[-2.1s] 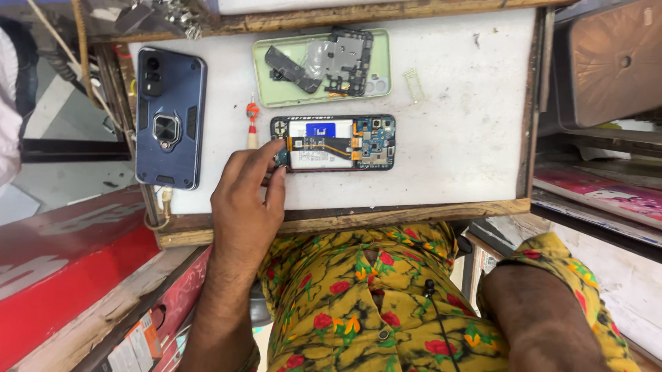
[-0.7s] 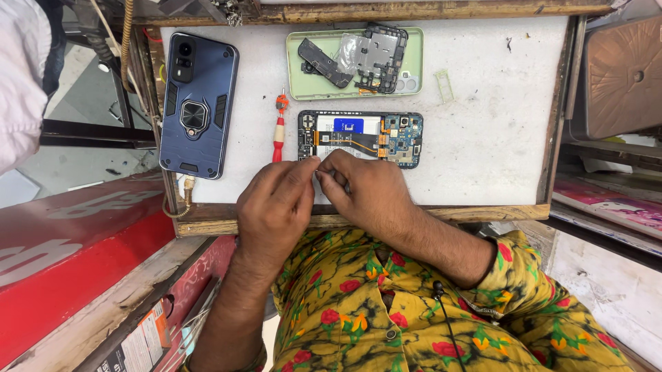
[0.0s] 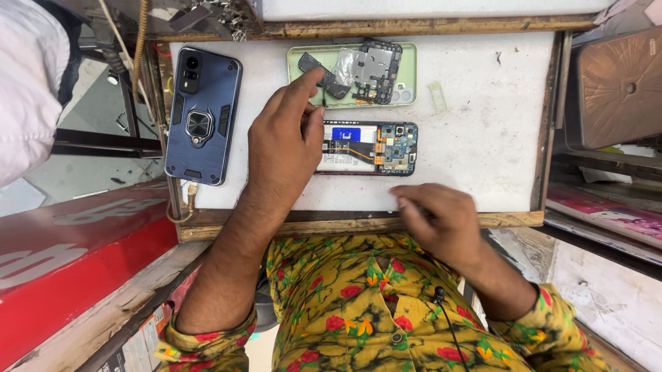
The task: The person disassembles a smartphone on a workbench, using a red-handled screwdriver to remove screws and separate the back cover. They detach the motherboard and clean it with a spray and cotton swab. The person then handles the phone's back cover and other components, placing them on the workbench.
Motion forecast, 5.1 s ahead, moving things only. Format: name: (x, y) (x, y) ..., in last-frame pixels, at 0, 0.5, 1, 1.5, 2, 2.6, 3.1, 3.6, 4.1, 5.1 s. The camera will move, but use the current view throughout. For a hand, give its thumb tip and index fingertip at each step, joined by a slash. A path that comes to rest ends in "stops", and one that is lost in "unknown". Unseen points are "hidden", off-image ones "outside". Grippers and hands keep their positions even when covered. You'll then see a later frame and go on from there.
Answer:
opened black smartphone chassis: (358, 148) (357, 148) (405, 168) (366, 152) (362, 138) (406, 150) (410, 153) (410, 153) (400, 154) (405, 154)
blue motherboard: (397, 148) (399, 149) (433, 153) hidden hidden (405, 120) (414, 126) (411, 127) (399, 127) (410, 127)
small blue charging board: (316, 131) (323, 90) stops
left hand: (320, 112)/(316, 72) (354, 188)/(371, 130) (399, 211)/(374, 144) (295, 147)/(320, 100) (281, 149)/(317, 112) (371, 154)/(371, 127) (398, 140)/(402, 114) (397, 148)/(400, 131) (241, 132)/(232, 120) (380, 150)/(395, 119)
right hand: (400, 199)/(395, 190) (437, 173)/(434, 157) (405, 205)/(448, 105) (356, 183)/(381, 94) (356, 185)/(356, 123) (444, 133)/(406, 91) (449, 130)/(408, 95) (445, 129)/(404, 91) (444, 136)/(399, 94) (440, 135)/(403, 96)

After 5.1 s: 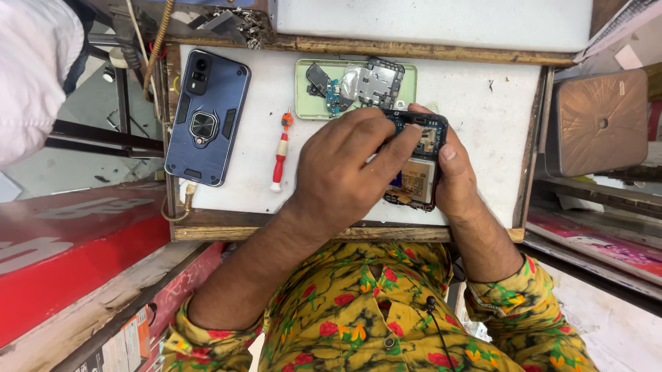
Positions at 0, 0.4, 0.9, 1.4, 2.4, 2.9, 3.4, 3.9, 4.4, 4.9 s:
opened black smartphone chassis: (416, 161) (416, 162) (411, 164) (404, 165) (414, 146) (423, 141) (342, 148) (330, 163) (332, 155) (326, 157)
blue motherboard: (422, 136) (426, 139) (411, 149) (403, 153) (418, 117) (434, 113) (370, 129) (364, 151) stops
red-handled screwdriver: (281, 150) (281, 150) (281, 150) (283, 145) (288, 135) (259, 127) stops
left hand: (394, 156)/(413, 127) (400, 143)/(413, 118) (401, 125)/(412, 116) (401, 129)/(409, 121) (299, 138)/(283, 113) (401, 187)/(380, 138) (305, 156)/(309, 133) (295, 153)/(312, 141) (331, 194)/(329, 164) (354, 187)/(356, 176)
right hand: (449, 146)/(413, 108) (449, 149)/(412, 109) (424, 162)/(434, 113) (409, 168)/(434, 133) (431, 131)/(455, 93) (441, 126)/(472, 93) (390, 146)/(401, 139) (369, 173)/(380, 140) (379, 163)/(375, 154) (395, 170)/(372, 157)

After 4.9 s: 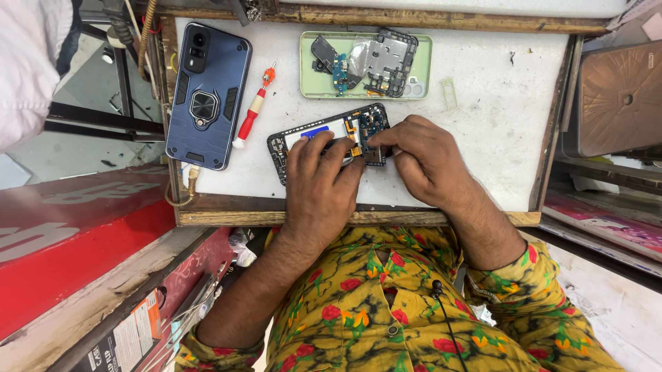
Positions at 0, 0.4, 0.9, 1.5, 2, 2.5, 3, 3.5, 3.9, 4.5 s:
opened black smartphone chassis: (328, 138) (328, 138) (328, 138) (328, 138) (338, 138) (304, 140) (276, 146) stops
blue motherboard: (371, 132) (372, 128) (373, 125) (448, 102) (458, 87) (394, 107) (401, 72) (398, 74) (399, 73) (396, 78)
left hand: (357, 171)/(359, 160) (358, 171)/(360, 158) (353, 170)/(358, 154) (291, 159)/(281, 129) (336, 177)/(340, 131) (321, 156)/(303, 116) (380, 69)/(382, 51) (376, 83)/(383, 68) (375, 80)/(378, 70) (385, 86)/(391, 70)
right hand: (401, 153)/(376, 140) (388, 159)/(369, 150) (383, 163)/(367, 150) (467, 132)/(453, 121) (483, 105)/(473, 104) (409, 122)/(439, 63) (422, 76)/(433, 27) (405, 81)/(402, 43) (404, 80)/(405, 41) (402, 86)/(410, 33)

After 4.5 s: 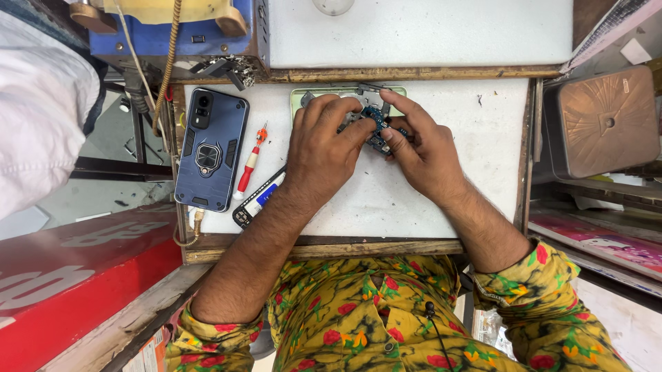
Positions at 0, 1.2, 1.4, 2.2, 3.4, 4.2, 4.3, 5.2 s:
opened black smartphone chassis: (273, 193) (273, 193) (273, 193) (273, 193) (273, 193) (273, 193) (273, 193) (295, 192)
blue motherboard: (376, 128) (373, 139) (373, 138) (394, 132) (384, 137) (382, 129) (382, 129) (433, 94)
left hand: (367, 135)/(371, 123) (361, 130)/(363, 118) (361, 130)/(363, 118) (369, 136)/(372, 113) (370, 138)/(370, 128) (351, 123)/(346, 116) (346, 120)/(345, 111) (297, 222)/(290, 175)
right hand: (382, 133)/(384, 91) (387, 133)/(381, 92) (389, 133)/(382, 93) (401, 124)/(400, 127) (393, 133)/(382, 118) (400, 117)/(386, 113) (398, 115)/(384, 113) (444, 91)/(433, 85)

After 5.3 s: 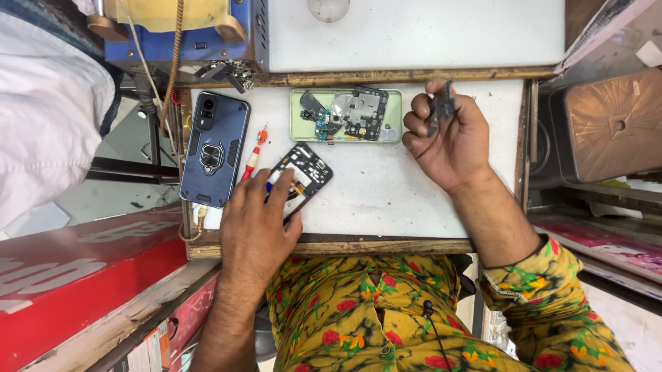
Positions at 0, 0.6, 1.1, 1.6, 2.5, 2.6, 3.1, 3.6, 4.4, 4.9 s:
opened black smartphone chassis: (292, 184) (290, 150) (272, 147) (305, 153) stops
blue motherboard: (442, 107) (446, 127) (444, 124) (443, 124) (443, 124) (442, 123) (453, 123) (446, 135) stops
white toothbrush: hidden hidden hidden hidden hidden hidden (443, 37) (411, 107) stops
clear spray bottle: (328, 6) (328, 6) (328, 6) (328, 6) (328, 6) (328, 6) (328, 6) (328, 6) (349, 194) (376, 190)
left hand: (298, 216)/(285, 169) (308, 171)/(270, 131) (298, 167)/(255, 129) (298, 163)/(266, 132) (499, 13)/outside (513, 8)/outside (413, 70)/(411, 42) (350, 24)/outside (365, 201)/(355, 136) (400, 196)/(398, 152)
right hand: (448, 88)/(432, 92) (460, 108)/(441, 63) (468, 87)/(439, 66) (466, 86)/(438, 68) (461, 86)/(445, 72) (461, 82)/(445, 72) (472, 85)/(454, 65) (468, 100)/(433, 58) (472, 100)/(431, 57) (472, 101)/(431, 63)

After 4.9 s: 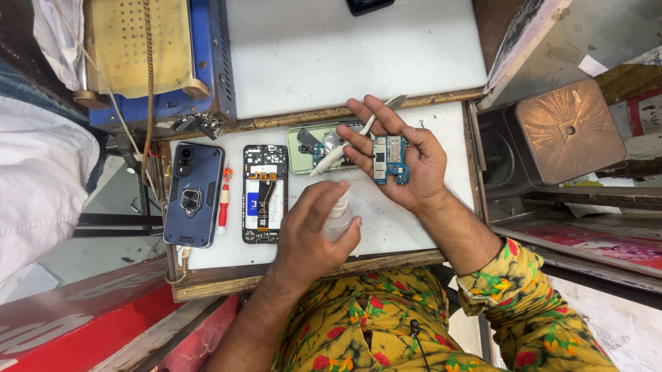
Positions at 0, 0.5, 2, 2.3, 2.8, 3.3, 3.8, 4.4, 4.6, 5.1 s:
opened black smartphone chassis: (265, 194) (265, 194) (254, 177) (247, 186) stops
blue motherboard: (390, 159) (391, 161) (384, 168) (376, 176) (376, 178) (378, 173) (383, 171) (382, 174) stops
white toothbrush: (358, 135) (360, 138) (350, 149) (347, 151) (342, 163) (344, 158) (349, 153) (351, 155) stops
clear spray bottle: (336, 217) (350, 212) (252, 72) stops
phone in blue ring case: (193, 194) (193, 194) (193, 194) (193, 194) (189, 192) (185, 201) (162, 214) (149, 230) (151, 234) (164, 233)
left hand: (357, 220)/(343, 182) (379, 208)/(379, 174) (282, 213)/(269, 180) (340, 199)/(319, 158) (212, 207)/(177, 181) (209, 215)/(174, 191) (158, 234)/(139, 198) (110, 246)/(141, 205) (113, 251)/(141, 204) (163, 232)/(145, 212)
right hand: (407, 126)/(368, 97) (411, 125)/(369, 100) (398, 131)/(357, 111) (383, 140)/(342, 128) (387, 145)/(349, 135) (389, 141)/(353, 129) (395, 139)/(361, 128) (398, 140)/(362, 132) stops

